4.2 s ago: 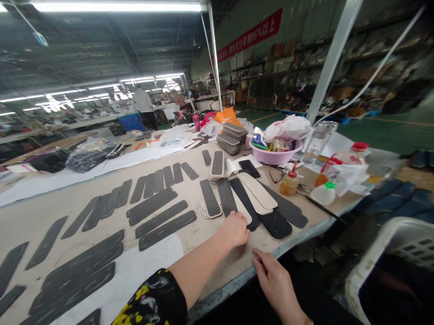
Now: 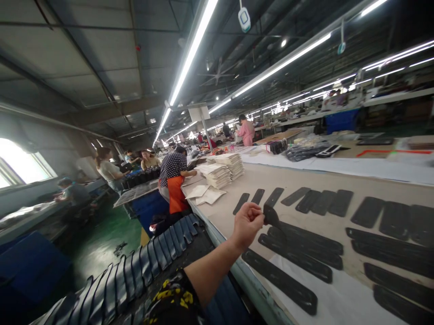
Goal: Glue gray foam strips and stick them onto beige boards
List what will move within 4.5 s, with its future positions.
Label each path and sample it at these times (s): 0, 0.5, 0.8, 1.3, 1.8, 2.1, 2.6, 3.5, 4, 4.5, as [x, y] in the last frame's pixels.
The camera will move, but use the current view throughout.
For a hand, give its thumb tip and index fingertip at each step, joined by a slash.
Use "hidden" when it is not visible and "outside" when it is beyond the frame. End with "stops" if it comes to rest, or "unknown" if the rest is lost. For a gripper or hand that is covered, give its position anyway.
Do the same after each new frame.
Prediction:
gray foam strip: [273, 218] outside hidden hidden hidden hidden hidden outside outside outside
left hand: [265, 217]/[260, 211] outside outside outside outside outside outside outside outside outside

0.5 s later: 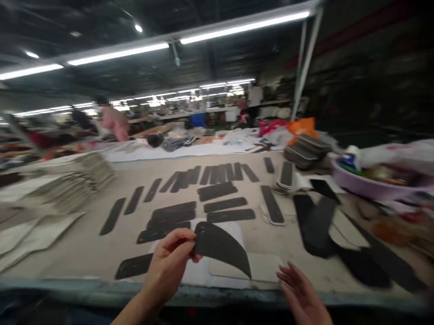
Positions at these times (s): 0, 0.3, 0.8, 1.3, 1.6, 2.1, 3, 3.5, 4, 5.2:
gray foam strip: [224, 246] [251, 267] [249, 268] [252, 283] [250, 284] [242, 265] stops
left hand: [194, 242]/[192, 238] [220, 251]/[216, 243] [217, 253]/[213, 245] [210, 260]/[209, 252] [207, 261]/[206, 259] [209, 261]/[207, 262] [216, 255]/[212, 248] [213, 255]/[213, 248] [214, 254]/[212, 248] [215, 254]/[213, 252]

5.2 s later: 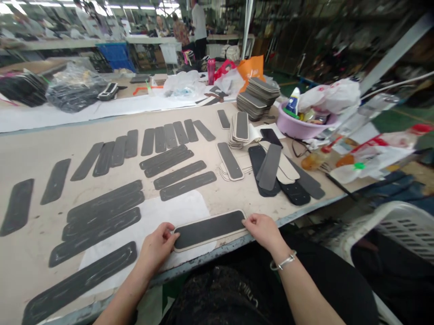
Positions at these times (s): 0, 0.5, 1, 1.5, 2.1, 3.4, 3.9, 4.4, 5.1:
beige board: [210, 230] [210, 230] [210, 230] [210, 230] [210, 230] [235, 238] [231, 218] [227, 197] [236, 156]
gray foam strip: [210, 229] [208, 229] [205, 231] [206, 229] [212, 229] [234, 236] [228, 216] [222, 196] [234, 155]
left hand: [176, 233]/[174, 231] [177, 233]/[174, 231] [177, 233]/[174, 232] [177, 233]/[175, 230] [179, 236]/[178, 234] [228, 238]/[234, 221] unknown
right hand: [245, 220]/[249, 229] [246, 220]/[249, 229] [212, 243]/[214, 219] [229, 229]/[229, 209] [237, 225]/[242, 204] [263, 228]/[261, 220] unknown

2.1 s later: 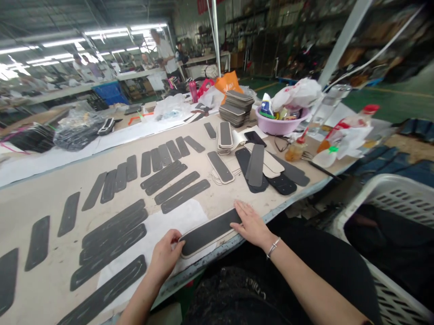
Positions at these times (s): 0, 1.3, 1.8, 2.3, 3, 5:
beige board: [211, 232] [231, 234] [224, 217] [216, 199] [221, 162] [215, 161]
gray foam strip: [211, 231] [231, 233] [222, 216] [213, 199] [219, 161] [215, 160]
left hand: [181, 241]/[180, 240] [227, 236]/[229, 220] unknown
right hand: [232, 223]/[234, 203] [256, 221]/[255, 214] unknown

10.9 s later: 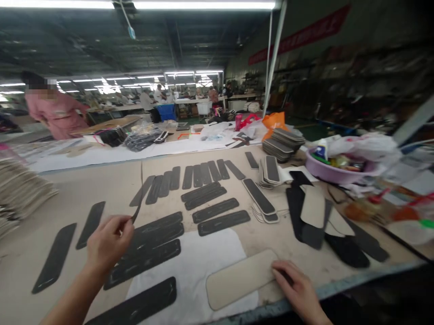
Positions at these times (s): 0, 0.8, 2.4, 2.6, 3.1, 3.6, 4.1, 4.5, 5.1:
gray foam strip: [140, 199] outside [303, 243] [296, 251] outside outside outside outside [250, 282]
left hand: [130, 221]/[131, 220] outside [257, 246]/[250, 255] [252, 262]/[245, 270] outside outside outside outside [211, 282]/[211, 286]
right hand: [277, 274]/[274, 270] outside/[299, 308] unknown

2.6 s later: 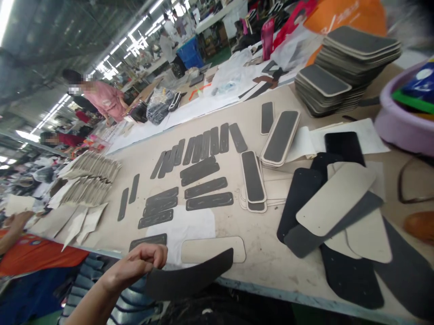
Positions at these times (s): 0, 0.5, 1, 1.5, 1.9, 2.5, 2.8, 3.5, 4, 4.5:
gray foam strip: [191, 279] [177, 323] outside outside outside [203, 255] [205, 252] stops
left hand: [151, 272]/[150, 273] [143, 310]/[146, 308] [139, 316]/[143, 313] [122, 322]/[126, 319] [123, 319]/[129, 316] [177, 249]/[180, 251] [181, 246]/[182, 249] [183, 247]/[181, 246] stops

